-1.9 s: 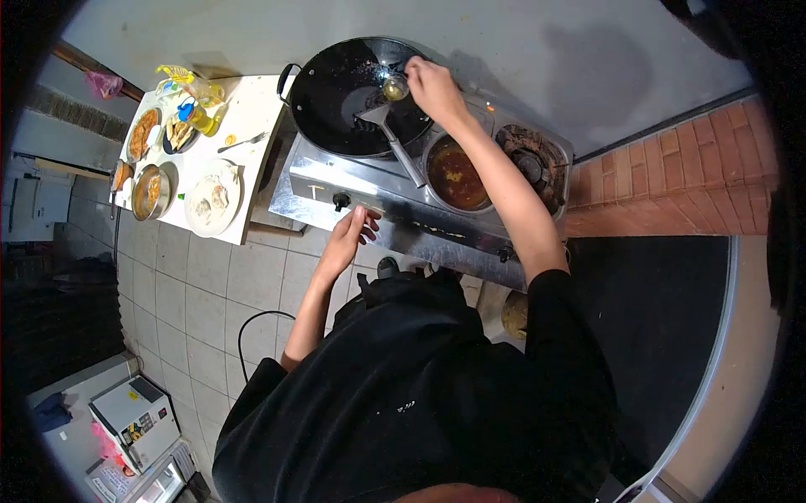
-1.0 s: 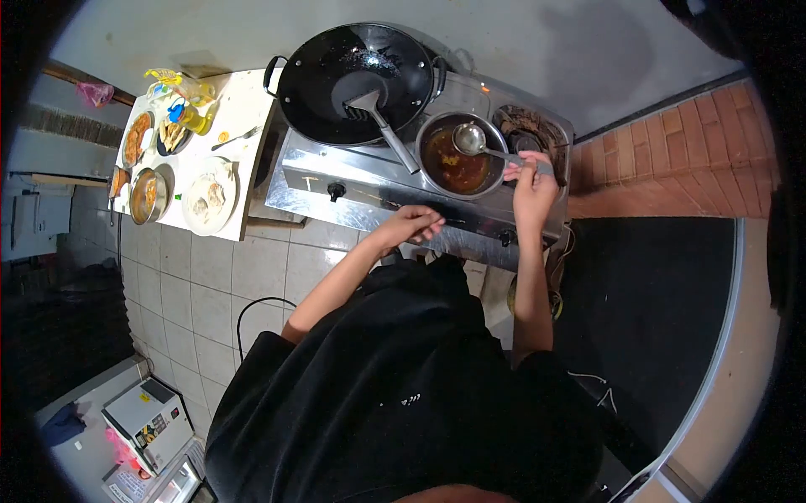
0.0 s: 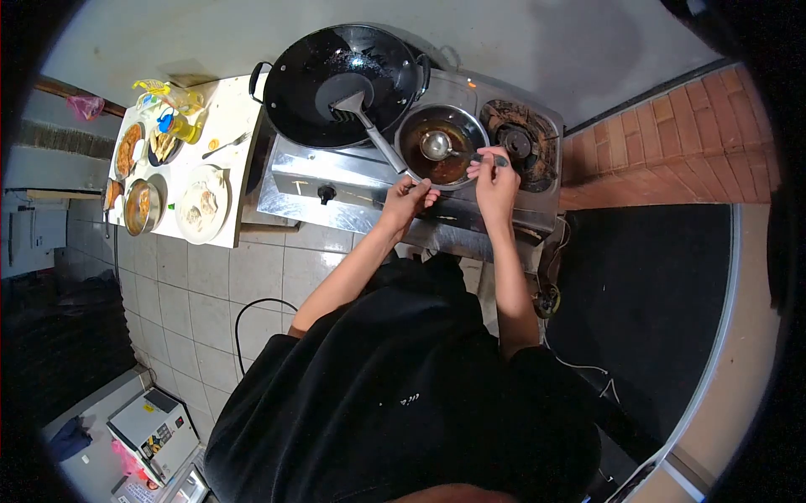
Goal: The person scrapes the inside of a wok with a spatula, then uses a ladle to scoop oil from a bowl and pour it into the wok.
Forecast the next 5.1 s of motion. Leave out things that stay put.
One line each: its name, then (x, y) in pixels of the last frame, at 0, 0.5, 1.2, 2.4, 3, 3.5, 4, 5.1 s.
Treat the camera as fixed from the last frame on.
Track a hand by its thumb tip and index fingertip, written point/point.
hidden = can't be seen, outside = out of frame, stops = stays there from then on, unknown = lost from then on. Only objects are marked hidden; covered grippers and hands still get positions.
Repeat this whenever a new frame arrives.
small steel ladle: (445, 148) (432, 149) (430, 152) (433, 145) (407, 90) (339, 49) (297, 51) (438, 145)
left hand: (427, 181)/(426, 185) (411, 192)/(412, 199) (396, 200)/(402, 204) (383, 198)/(389, 204) (367, 198)/(376, 203) (332, 209)/(341, 211) (332, 204)/(342, 207) (359, 194)/(366, 197)
right hand: (487, 154)/(480, 154) (467, 148)/(462, 147) (466, 149)/(461, 149) (480, 140)/(472, 141) (462, 68)/(452, 73) (353, 23)/(355, 26) (316, 32)/(315, 35) (474, 147)/(469, 147)

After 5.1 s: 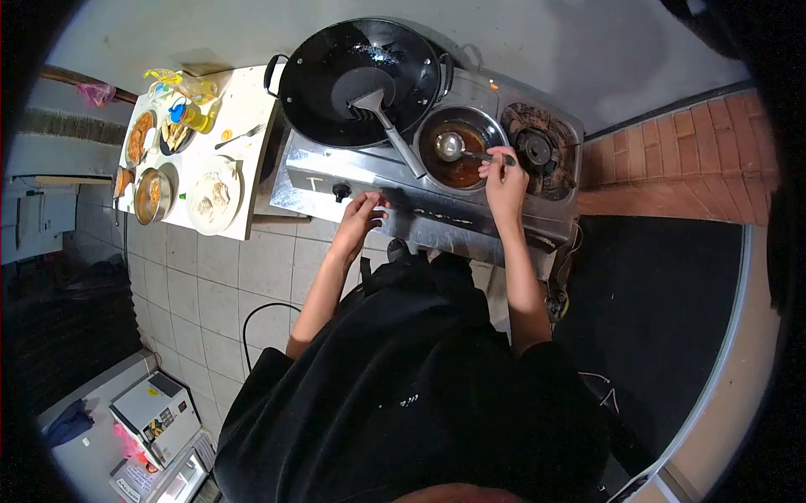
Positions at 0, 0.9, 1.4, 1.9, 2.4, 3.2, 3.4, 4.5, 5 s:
small steel ladle: (458, 150) (455, 154) (457, 148) (435, 111) (344, 83) (455, 111) (468, 149) (457, 152) (456, 154)
left hand: (376, 195)/(382, 199) (373, 199)/(379, 201) (370, 198)/(379, 200) (359, 203)/(368, 205) (346, 214)/(354, 214) (365, 200)/(373, 202) (380, 195)/(388, 201) (373, 203)/(381, 206) (373, 203)/(381, 206)
right hand: (496, 154)/(490, 153) (494, 155)/(487, 155) (509, 151)/(500, 151) (492, 98)/(483, 101) (365, 56)/(364, 57) (516, 119)/(504, 116) (508, 157)/(501, 156) (491, 156)/(486, 155) (493, 155)/(487, 155)

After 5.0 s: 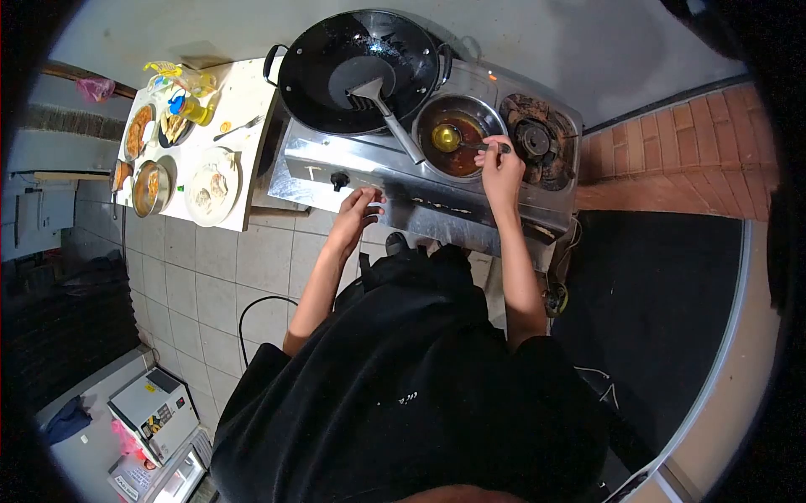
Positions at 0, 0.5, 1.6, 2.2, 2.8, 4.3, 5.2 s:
small steel ladle: (455, 141) (459, 128) (346, 41) (463, 112) (446, 138) (455, 126) (448, 140)
left hand: (371, 190)/(379, 193) (370, 191)/(379, 193) (334, 203)/(344, 203) (360, 187)/(368, 191) (364, 194)/(373, 197) stops
right hand: (491, 142)/(486, 142) (510, 131)/(501, 131) (360, 38)/(356, 31) (509, 112)/(501, 113) (481, 139)/(477, 138) (488, 138)/(483, 136) (481, 147)/(475, 143)

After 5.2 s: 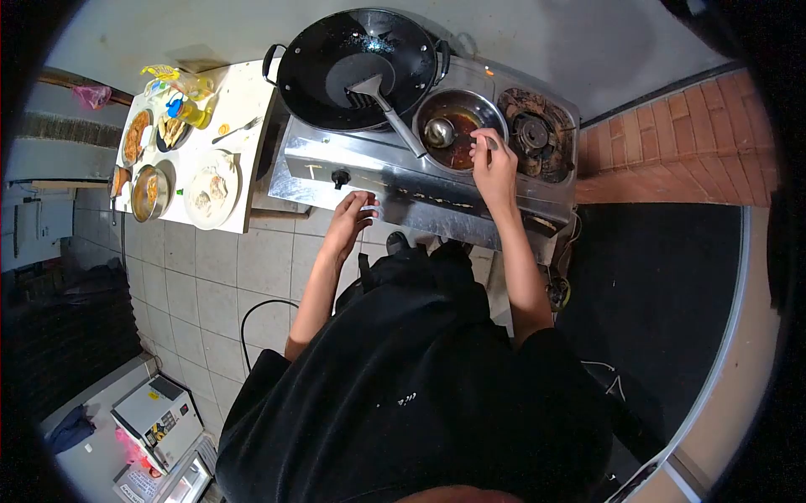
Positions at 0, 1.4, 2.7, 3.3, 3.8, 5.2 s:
small steel ladle: (448, 133) (458, 136) (461, 122) (421, 79) (372, 38) (467, 128)
left hand: (363, 194)/(371, 197) (366, 198)/(375, 201) (364, 195)/(374, 199) (351, 193)/(360, 194) (325, 193)/(334, 193) (361, 187)/(370, 190)
right hand: (482, 139)/(476, 136) (495, 136)/(490, 137) (513, 121)/(505, 121) (478, 59)/(469, 64) (399, 12)/(395, 16) (506, 131)/(500, 132)

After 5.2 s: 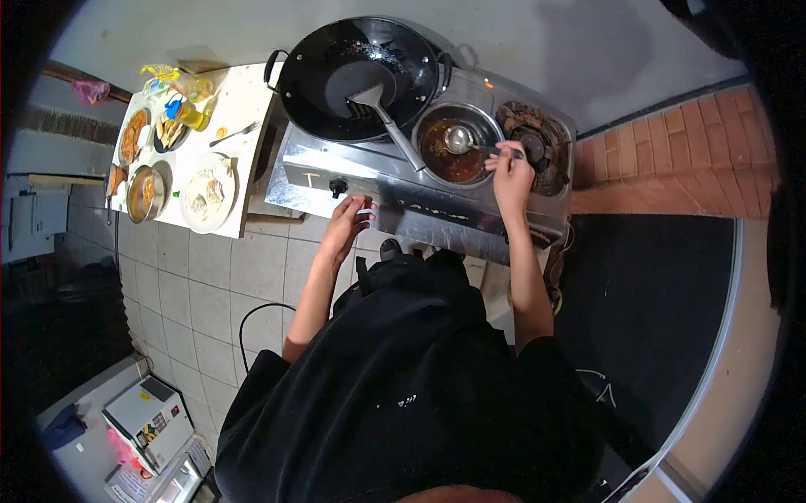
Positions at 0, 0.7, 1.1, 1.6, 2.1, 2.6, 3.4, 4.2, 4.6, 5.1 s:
small steel ladle: (466, 142) (485, 159) (477, 168) (469, 178) (468, 180) (469, 180) (477, 166) (463, 177) stops
left hand: (359, 198)/(368, 201) (435, 168)/(432, 170) (433, 176)/(431, 172) stops
right hand: (505, 147)/(498, 146) (524, 173)/(517, 170) (514, 183)/(509, 180) (510, 187)/(504, 185) stops

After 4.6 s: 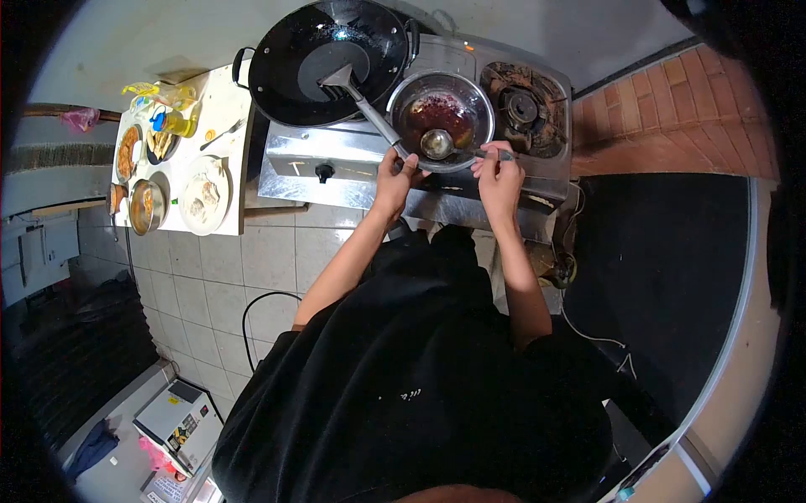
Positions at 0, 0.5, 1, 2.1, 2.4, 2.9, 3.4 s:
right hand: (491, 148)/(483, 149) (490, 150)/(484, 149) (500, 142)/(492, 144) (505, 134)/(499, 136) (497, 132)/(490, 136) (491, 134)/(483, 138) (493, 137)/(486, 140)

